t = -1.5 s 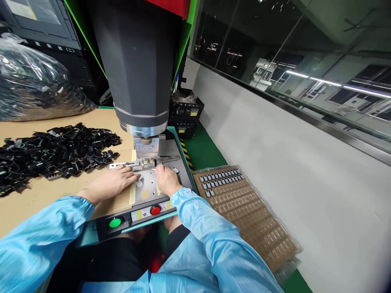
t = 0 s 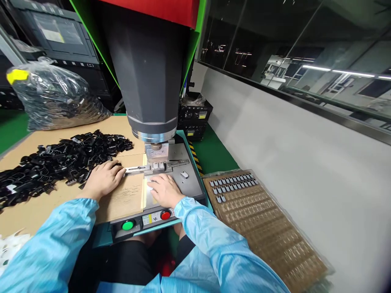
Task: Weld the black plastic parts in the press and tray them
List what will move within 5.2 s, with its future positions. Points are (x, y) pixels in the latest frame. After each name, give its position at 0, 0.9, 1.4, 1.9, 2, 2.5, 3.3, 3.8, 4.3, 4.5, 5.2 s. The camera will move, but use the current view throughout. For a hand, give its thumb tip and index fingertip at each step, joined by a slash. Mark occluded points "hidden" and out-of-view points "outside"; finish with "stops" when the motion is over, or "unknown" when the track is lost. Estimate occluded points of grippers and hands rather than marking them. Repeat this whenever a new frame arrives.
black plastic part: hidden hidden (105, 197) (117, 204) (116, 202) (132, 196) (155, 166) stops
black plastic part: hidden hidden (123, 186) (142, 181) (159, 175) (161, 167) stops
handful of black plastic parts: (115, 165) (105, 186) (102, 188) stops
left hand: (124, 171)/(123, 169) (114, 198)/(108, 188) (104, 200)/(107, 192) (115, 205)/(123, 199) (120, 204)/(121, 199) (131, 200)/(132, 194) (158, 173)/(156, 164) (127, 221)/(135, 202) (113, 198)/(115, 191) (110, 192)/(112, 189) (123, 185)/(122, 185)
right hand: (150, 190)/(148, 185) (133, 188)/(126, 182) (125, 186)/(127, 183) (146, 183)/(142, 180) (159, 178)/(155, 174) (162, 170)/(160, 164) (165, 174)/(161, 164) (199, 205)/(193, 191) (192, 193)/(189, 184) (186, 186)/(184, 178) (188, 182)/(186, 176)

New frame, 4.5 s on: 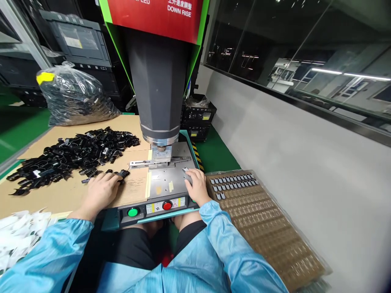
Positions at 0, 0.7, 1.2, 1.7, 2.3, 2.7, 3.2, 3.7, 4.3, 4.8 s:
black plastic part: (160, 160) (160, 160) (160, 160) (160, 160) (160, 176) (163, 195) (163, 196) (159, 198) (158, 201) (167, 209)
black plastic part: (166, 161) (166, 161) (166, 161) (166, 161) (170, 175) (168, 194) (169, 195) (172, 193) (168, 197) (171, 214)
left hand: (119, 182)/(121, 179) (130, 176)/(129, 176) (124, 172)/(123, 172) (162, 164)/(160, 160) (162, 181)/(158, 174) (164, 201)/(161, 192) (166, 202)/(162, 194) (159, 198)/(158, 192) (156, 199)/(160, 191) (164, 208)/(162, 205)
right hand: (188, 180)/(186, 173) (189, 177)/(187, 171) (190, 178)/(187, 172) (164, 163)/(167, 158) (169, 180)/(169, 171) (167, 199)/(167, 188) (167, 200)/(168, 190) (171, 195)/(172, 187) (169, 196)/(168, 189) (162, 216)/(165, 204)

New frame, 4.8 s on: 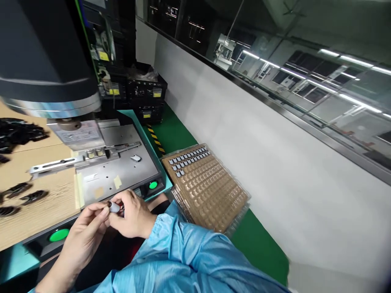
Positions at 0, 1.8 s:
right hand: (109, 218)/(110, 202) (189, 169)/(190, 165)

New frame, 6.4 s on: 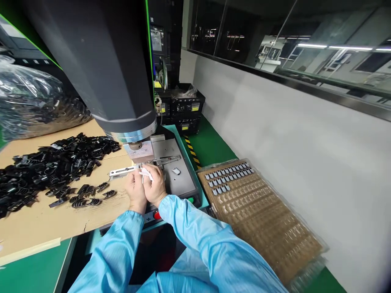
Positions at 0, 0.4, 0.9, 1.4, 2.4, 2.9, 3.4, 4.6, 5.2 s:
bunch of white plastic pieces: (145, 173) (150, 173) (145, 178) (147, 183) (149, 183) (147, 182) (147, 182) (143, 186) (143, 186)
right hand: (145, 175)/(142, 165) (155, 175)/(155, 162) (154, 174)/(159, 161) (157, 175)/(155, 165) (157, 182)/(158, 167) (167, 191)/(167, 185) (173, 178)/(172, 173) (168, 166)/(169, 166) (169, 160)/(163, 155)

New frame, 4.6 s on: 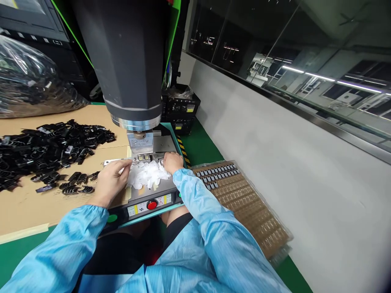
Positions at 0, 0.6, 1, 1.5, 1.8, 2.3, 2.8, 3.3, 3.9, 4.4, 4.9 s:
black plastic part: hidden hidden hidden hidden hidden (91, 188) (94, 188) (138, 158) (141, 157) (141, 156) hidden
black plastic part: (103, 182) (103, 182) (103, 182) (103, 182) (103, 182) (103, 182) (101, 181) (149, 157) (147, 156) (147, 156) hidden
left hand: (130, 166)/(132, 163) (141, 164)/(146, 160) (141, 166)/(143, 159) (97, 168)/(96, 164) (87, 183)/(85, 178) (89, 191)/(89, 183) (94, 192)/(93, 191) (137, 160)/(138, 159) (141, 161)/(139, 156) (109, 214)/(106, 194) (111, 215)/(105, 194)
right hand: (164, 160)/(164, 160) (167, 153)/(161, 149) (158, 155)/(159, 153) (151, 157)/(150, 157) (147, 162)/(146, 155) (139, 166)/(138, 158) (106, 180)/(103, 178) (149, 157)/(149, 155) (152, 160)/(148, 154) (184, 194)/(183, 178) (183, 192)/(183, 181)

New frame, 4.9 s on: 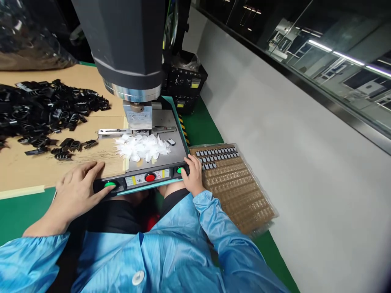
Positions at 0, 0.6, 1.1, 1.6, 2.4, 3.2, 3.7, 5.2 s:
black plastic part: hidden hidden hidden (140, 128) (147, 170) (143, 174) (145, 176) (146, 185)
black plastic part: hidden hidden hidden (149, 128) (154, 169) (158, 171) (156, 173) (153, 178)
left hand: (110, 183)/(103, 163) (109, 174)/(103, 160) (140, 135)/(131, 122) (146, 128)/(140, 125) (150, 177)/(146, 167) (143, 176)/(145, 169) (143, 177)/(146, 167) (148, 179)/(149, 176)
right hand: (183, 168)/(184, 157) (178, 156)/(178, 145) (148, 132)/(155, 116) (145, 129)/(148, 116) (153, 175)/(153, 164) (157, 171)/(156, 163) (159, 172)/(155, 165) (153, 181)/(148, 171)

